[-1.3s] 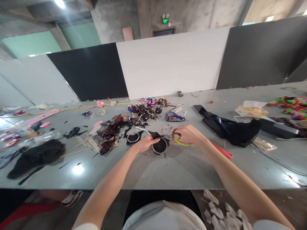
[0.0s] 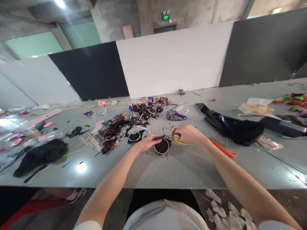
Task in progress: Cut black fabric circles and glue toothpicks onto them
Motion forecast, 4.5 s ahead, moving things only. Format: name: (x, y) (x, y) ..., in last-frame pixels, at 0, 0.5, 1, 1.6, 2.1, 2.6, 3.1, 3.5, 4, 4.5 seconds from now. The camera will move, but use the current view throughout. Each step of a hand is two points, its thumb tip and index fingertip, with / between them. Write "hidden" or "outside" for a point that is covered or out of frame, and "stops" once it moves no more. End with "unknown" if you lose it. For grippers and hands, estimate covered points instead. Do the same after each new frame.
white ring covered with black fabric: (162, 146) (162, 147) (162, 147) (156, 135) (152, 130) (153, 129) (153, 130) stops
left hand: (163, 141)/(165, 140) (162, 142)/(164, 141) (162, 141)/(163, 139) (156, 129)/(156, 130) (149, 125)/(150, 125) (149, 125)/(150, 124) (149, 127)/(151, 124) stops
right hand: (172, 141)/(177, 137) (172, 140)/(176, 138) (172, 140)/(177, 138) (169, 146)/(175, 142) (168, 141)/(173, 133) (167, 134)/(173, 136) (165, 138)/(173, 139) stops

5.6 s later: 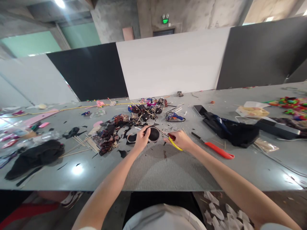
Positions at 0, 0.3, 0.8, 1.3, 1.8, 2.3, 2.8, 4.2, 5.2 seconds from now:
yellow and red handled scissors: (170, 139) (170, 139) (171, 136) (172, 134) (171, 138) (172, 138) (173, 136) (173, 131) (172, 131)
white ring covered with black fabric: (153, 134) (154, 135) (154, 134) (154, 134) (156, 137) (156, 137) (156, 136) (160, 137) (160, 136)
pointed black fabric scrap: (123, 153) (114, 155) stops
left hand: (150, 128)/(152, 127) (151, 129)/(154, 128) (152, 129)/(154, 128) (152, 129)/(153, 128) (155, 133)/(158, 132) (155, 133)/(158, 132) (155, 132)/(157, 131) (154, 129)/(158, 132) (156, 131)/(157, 131)
right hand: (165, 139)/(173, 141) (166, 139)/(173, 141) (166, 134)/(175, 139) (167, 134)/(173, 135) (168, 139)/(172, 136) (169, 138)/(175, 139) (169, 135)/(176, 139) (164, 135)/(167, 136) (165, 134)/(168, 137)

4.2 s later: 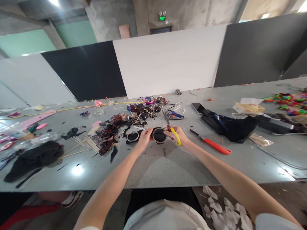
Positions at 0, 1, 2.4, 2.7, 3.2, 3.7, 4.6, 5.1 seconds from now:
yellow and red handled scissors: (172, 129) (171, 129) (170, 132) (170, 131) (179, 130) (177, 144) (176, 144) (174, 144)
white ring covered with black fabric: (159, 135) (159, 134) (158, 137) (158, 136) (152, 132) (153, 133) (155, 136) (155, 137)
left hand: (153, 127)/(157, 130) (155, 130)/(156, 129) (158, 131)/(159, 133) (157, 131)/(158, 131) (150, 126)/(152, 126) (152, 128)/(153, 128) (156, 130)/(156, 132) (156, 130)/(157, 132)
right hand: (164, 133)/(167, 134) (164, 132)/(167, 135) (163, 134)/(166, 136) (163, 133)/(167, 136) (173, 135)/(180, 135) (173, 151)/(183, 148) stops

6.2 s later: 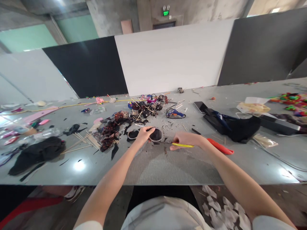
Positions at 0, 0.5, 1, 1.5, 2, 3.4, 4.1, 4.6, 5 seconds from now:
yellow and red handled scissors: (174, 144) (174, 143) (171, 128) (170, 130) (171, 130) (170, 132) stops
white ring covered with black fabric: (155, 135) (154, 133) (159, 135) (161, 137) stops
left hand: (156, 129)/(157, 131) (155, 127)/(155, 128) (159, 130)/(160, 131) (159, 131)/(161, 131) (160, 132)/(160, 135) (159, 131)/(161, 133) (162, 133)/(164, 135) (161, 132)/(163, 134) (159, 130)/(163, 133)
right hand: (171, 150)/(183, 147) (171, 150)/(182, 145) (164, 132)/(170, 135) stops

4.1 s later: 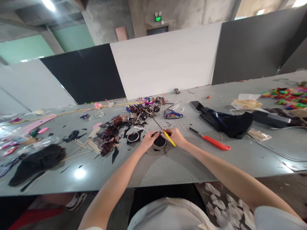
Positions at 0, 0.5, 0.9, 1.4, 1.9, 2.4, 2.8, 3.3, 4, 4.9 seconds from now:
yellow and red handled scissors: (166, 134) (167, 134) (167, 133) (167, 133) (171, 130) (177, 141) (176, 145) (175, 145) (175, 146) (178, 121)
white ring covered with black fabric: (160, 141) (160, 140) (161, 139) (160, 138) (150, 131) (150, 135) (153, 140) (154, 141) (154, 140) (153, 131)
left hand: (160, 133)/(162, 136) (159, 132)/(162, 134) (158, 131)/(161, 134) (159, 132)/(161, 133) (148, 124)/(150, 127) (151, 128)/(152, 133) (155, 133)/(156, 138) (157, 135)/(158, 139) (157, 134)/(157, 139) (151, 126)/(152, 127)
right hand: (161, 135)/(166, 138) (161, 134)/(167, 138) (162, 134)/(168, 137) (162, 134)/(167, 137) (166, 132)/(173, 132) (174, 144)/(183, 152) (173, 151)/(182, 153) (172, 152)/(181, 153) (173, 153)/(183, 149) (170, 124)/(172, 126)

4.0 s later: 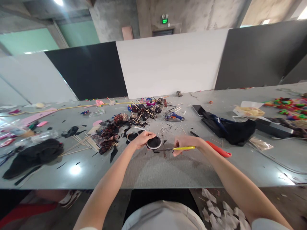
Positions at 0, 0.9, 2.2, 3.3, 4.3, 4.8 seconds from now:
yellow and red handled scissors: (175, 149) (180, 124) (172, 130) (172, 130) (172, 131) (171, 133)
white ring covered with black fabric: (154, 142) (153, 133) (161, 137) stops
left hand: (157, 136)/(157, 140) (152, 127)/(153, 128) (157, 131)/(159, 132) (159, 134)/(159, 134) stops
right hand: (173, 156)/(183, 153) (172, 126)/(173, 128) (164, 134)/(167, 135) stops

